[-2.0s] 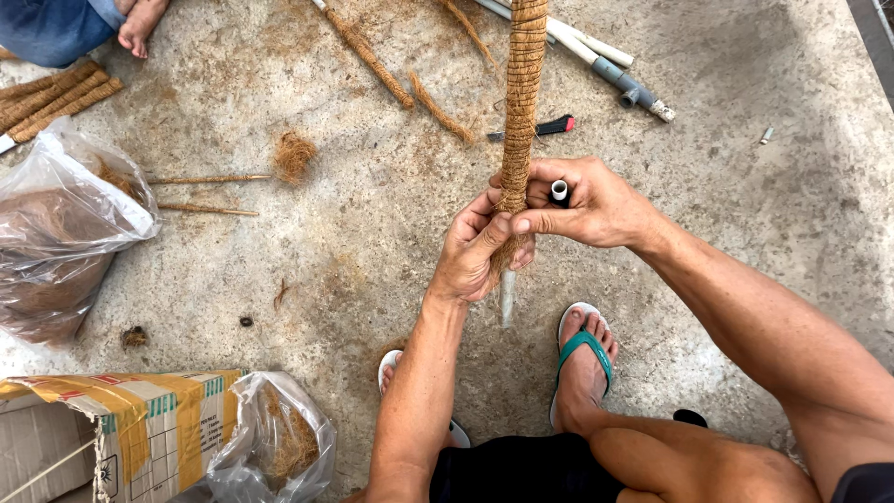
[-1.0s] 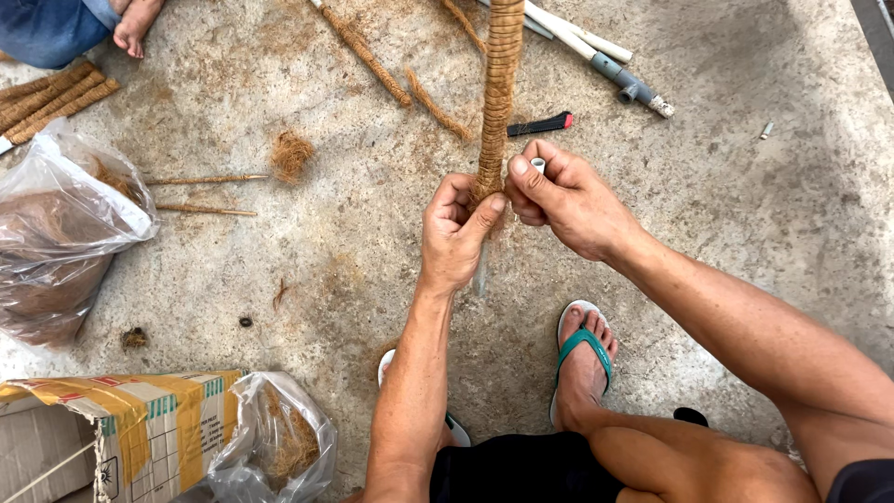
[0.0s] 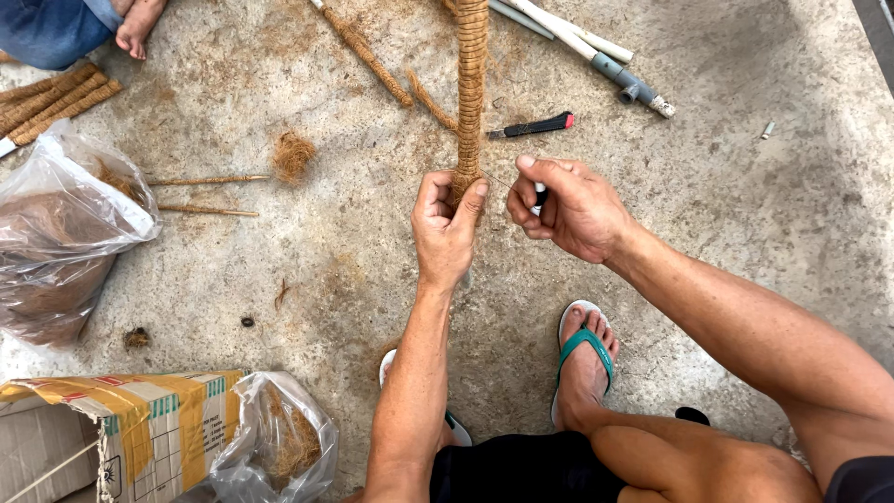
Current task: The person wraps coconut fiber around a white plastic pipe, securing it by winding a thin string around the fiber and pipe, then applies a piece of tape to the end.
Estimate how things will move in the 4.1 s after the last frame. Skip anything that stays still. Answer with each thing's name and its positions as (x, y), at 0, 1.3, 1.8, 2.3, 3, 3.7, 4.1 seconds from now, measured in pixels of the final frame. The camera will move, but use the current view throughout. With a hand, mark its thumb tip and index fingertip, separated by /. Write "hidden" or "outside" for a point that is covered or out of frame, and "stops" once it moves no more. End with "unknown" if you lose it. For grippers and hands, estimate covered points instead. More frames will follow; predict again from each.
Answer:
pipe wrapped in coconut fiber: (469, 119) (523, 116) (535, 120) (501, 119) (506, 118) (562, 112) (549, 121)
small pipe spool of black string: (538, 197) (544, 201) (569, 186) (557, 174) (563, 167) (560, 174) (570, 180)
left hand: (483, 186)/(472, 187) (501, 193)/(481, 187) (494, 206)/(522, 194) (494, 197)/(496, 183) (496, 194)/(494, 178) (517, 189)/(501, 176) (497, 200)/(524, 173)
right hand: (528, 158)/(538, 199) (487, 198)/(484, 172) (512, 210)/(502, 196) (531, 154)/(503, 157) (538, 147)/(505, 147) (509, 169)/(502, 156) (526, 201)/(512, 198)

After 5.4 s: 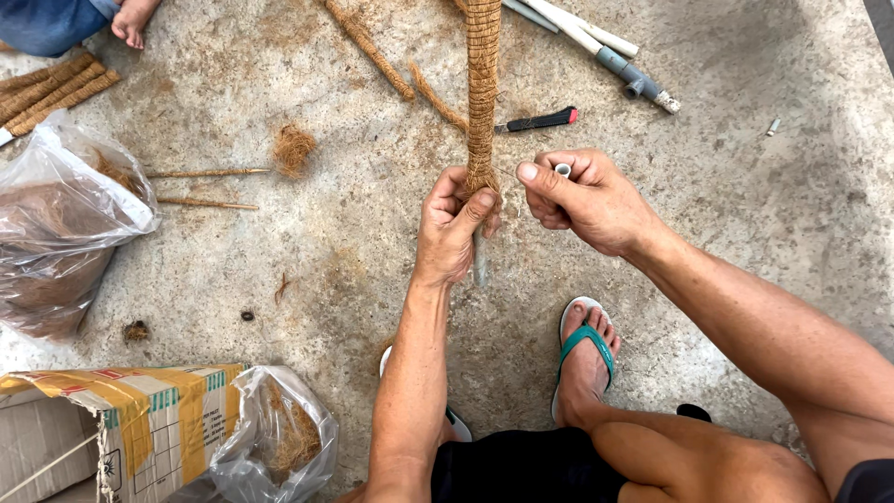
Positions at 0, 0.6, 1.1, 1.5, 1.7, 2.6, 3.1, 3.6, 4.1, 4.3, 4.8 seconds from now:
pipe wrapped in coconut fiber: (481, 112) (491, 111) (535, 108) (544, 110) (525, 109) (471, 108) (494, 103) (527, 103) (554, 108) stops
small pipe spool of black string: (562, 172) (548, 187) (552, 194) (579, 178) (568, 183) (557, 182) (558, 186) (553, 185) (567, 170) (580, 162) (581, 162)
left hand: (488, 193)/(484, 177) (495, 180)/(481, 172) (512, 191)/(491, 176) (499, 192)/(524, 177) (498, 195)/(521, 190) (477, 178)/(478, 171) (486, 173)/(476, 165) (494, 179)/(477, 176) (517, 192)/(495, 175) (491, 197)/(492, 159) (503, 201)/(499, 168)
right hand: (527, 168)/(561, 201) (513, 181)/(533, 214) (498, 191)/(497, 171) (526, 194)/(517, 176) (518, 196)/(505, 170) (518, 183)/(560, 210) (521, 179)/(539, 217) (507, 173)/(507, 152) (512, 160)/(516, 166) (522, 154)/(524, 152) (525, 157)/(526, 159)

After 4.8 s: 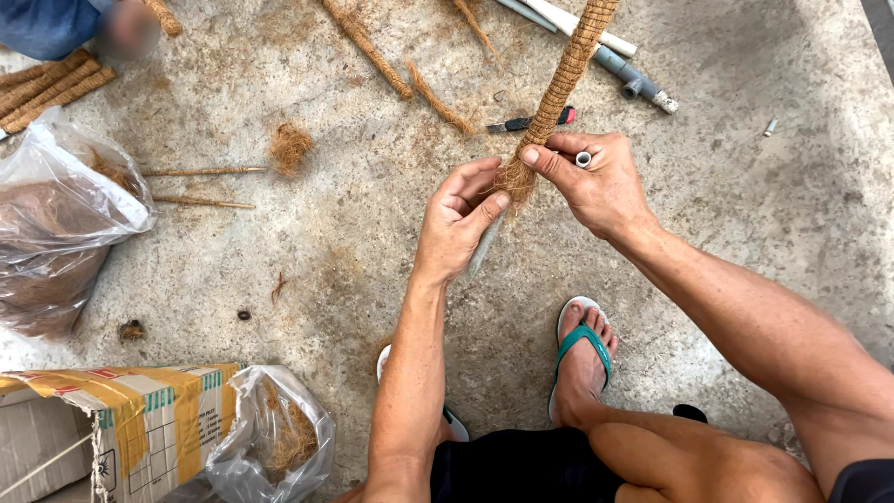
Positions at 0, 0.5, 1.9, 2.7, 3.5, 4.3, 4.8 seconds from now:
pipe wrapped in coconut fiber: (556, 98) (560, 97) (563, 101) (552, 101) (547, 104) (550, 105) (520, 120)
small pipe spool of black string: (583, 159) (585, 156) (590, 153) (573, 165) (578, 175) (572, 185) (565, 207)
left hand: (504, 199)/(500, 166) (492, 219)/(493, 173) (510, 223)/(502, 209) (517, 192)/(488, 166) (515, 190)/(520, 167) (513, 192)/(524, 174) (493, 184)/(516, 184)
right hand: (526, 155)/(527, 157) (527, 150)/(530, 156) (534, 143)/(537, 147) (519, 160)/(523, 162) (522, 185)/(533, 152) (519, 179)/(526, 158) (520, 253)/(521, 142)

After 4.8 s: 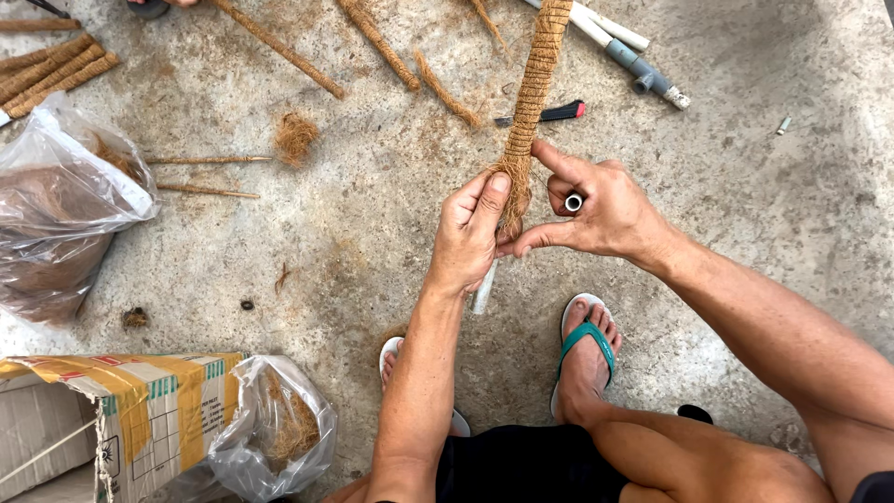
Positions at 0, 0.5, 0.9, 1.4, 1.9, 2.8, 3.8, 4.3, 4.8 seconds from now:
pipe wrapped in coconut fiber: (528, 115) (534, 114) (541, 112) (520, 116) (517, 113) (572, 92) (617, 57) (617, 27) (756, 198)
small pipe spool of black string: (573, 204) (585, 192) (588, 188) (586, 174) (574, 176) (618, 163) (623, 163) (616, 161) (642, 145)
left hand: (499, 179)/(523, 180) (508, 185)/(530, 195) (507, 193)/(531, 194) (505, 187)/(512, 155) (504, 178)/(485, 135) (544, 193)/(520, 135) (553, 164)/(537, 126) (551, 166)/(532, 130) (591, 273)/(593, 236)
right hand: (526, 249)/(529, 137) (525, 203)/(538, 144) (524, 196)/(537, 146) (550, 166)/(529, 146) (532, 165)/(522, 151) (544, 166)/(551, 157) (572, 140)/(562, 146) (576, 156)/(562, 144) (591, 176)/(588, 160)

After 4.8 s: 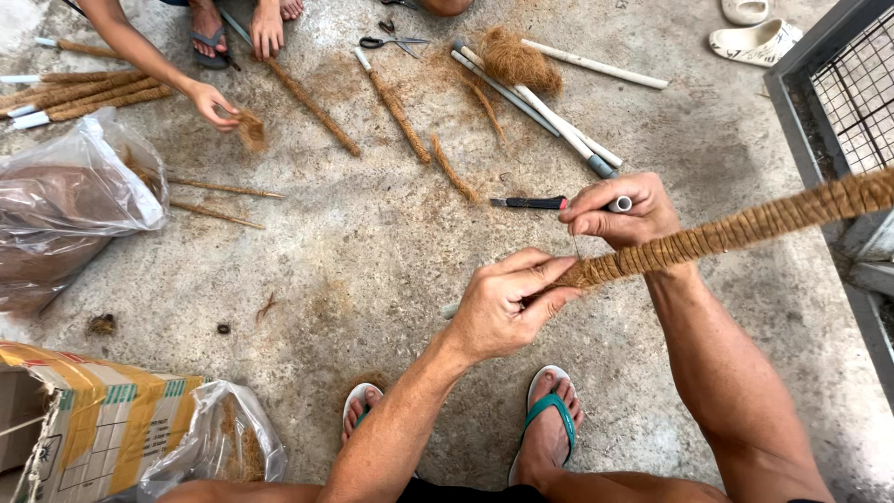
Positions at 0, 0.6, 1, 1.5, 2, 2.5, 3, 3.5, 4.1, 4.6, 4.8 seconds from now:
pipe wrapped in coconut fiber: (698, 243) (671, 245) (590, 137) (567, 138) (568, 147) (567, 150) (599, 153) (599, 153) (574, 163) stops
small pipe spool of black string: (619, 204) (623, 213) (589, 231) (590, 237) (574, 236) (576, 233) (573, 237) (594, 221) (586, 234) stops
left hand: (572, 293)/(576, 262) (559, 292)/(560, 259) (523, 228)/(516, 201) (521, 222)/(521, 199) (527, 220)/(513, 192) (526, 220)/(509, 194) (535, 226)/(526, 204) (535, 251)/(532, 202) (515, 228)/(542, 228) (554, 261)/(527, 202) (551, 255)/(534, 217)
right hand: (578, 223)/(577, 211) (579, 226)/(577, 211) (553, 219)/(542, 212) (551, 227)/(545, 214) (550, 231)/(542, 218) (540, 221)/(538, 225) (538, 226)/(541, 232) (557, 208)/(562, 222) (552, 236)/(560, 244) (547, 230)/(559, 235) (549, 225)/(562, 230)

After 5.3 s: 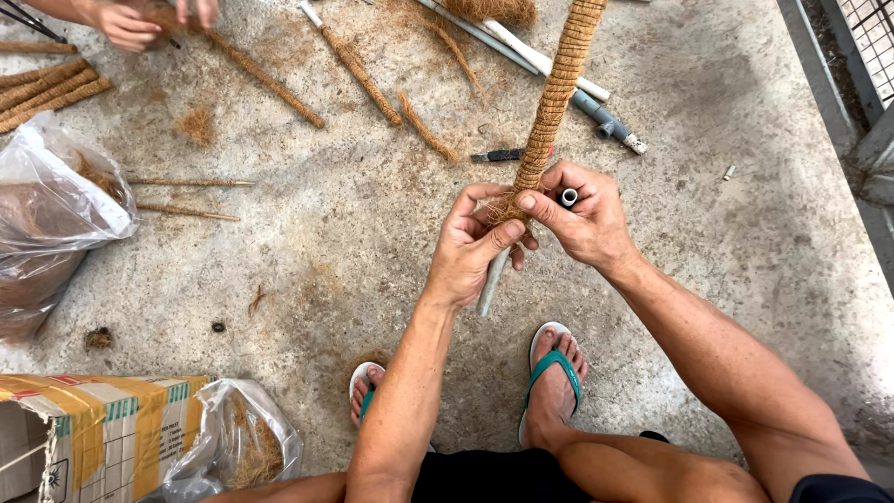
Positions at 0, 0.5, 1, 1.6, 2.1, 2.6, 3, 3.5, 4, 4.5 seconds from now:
pipe wrapped in coconut fiber: (548, 123) (544, 124) (504, 120) (519, 122) (528, 125) (546, 127) (549, 126) (575, 129) (572, 135) (549, 139)
small pipe spool of black string: (567, 198) (572, 189) (572, 204) (552, 208) (553, 214) (561, 211) (563, 208) (574, 203) (576, 207) (565, 226)
left hand: (515, 226)/(508, 199) (501, 212)/(491, 218) (470, 197)/(468, 207) (490, 196)/(481, 193) (493, 204)/(480, 197) (496, 210)/(483, 207) (507, 215)/(490, 209) (507, 215)/(506, 170) (508, 222)/(503, 184) (495, 234)/(521, 228)
right hand: (528, 200)/(539, 204) (550, 184)/(553, 187) (538, 197)/(568, 224) (515, 203)/(528, 189) (502, 224)/(500, 182) (501, 212)/(513, 194) (505, 205)/(515, 199) (519, 197)/(539, 209) (519, 210)/(547, 218) (516, 241)/(504, 222)

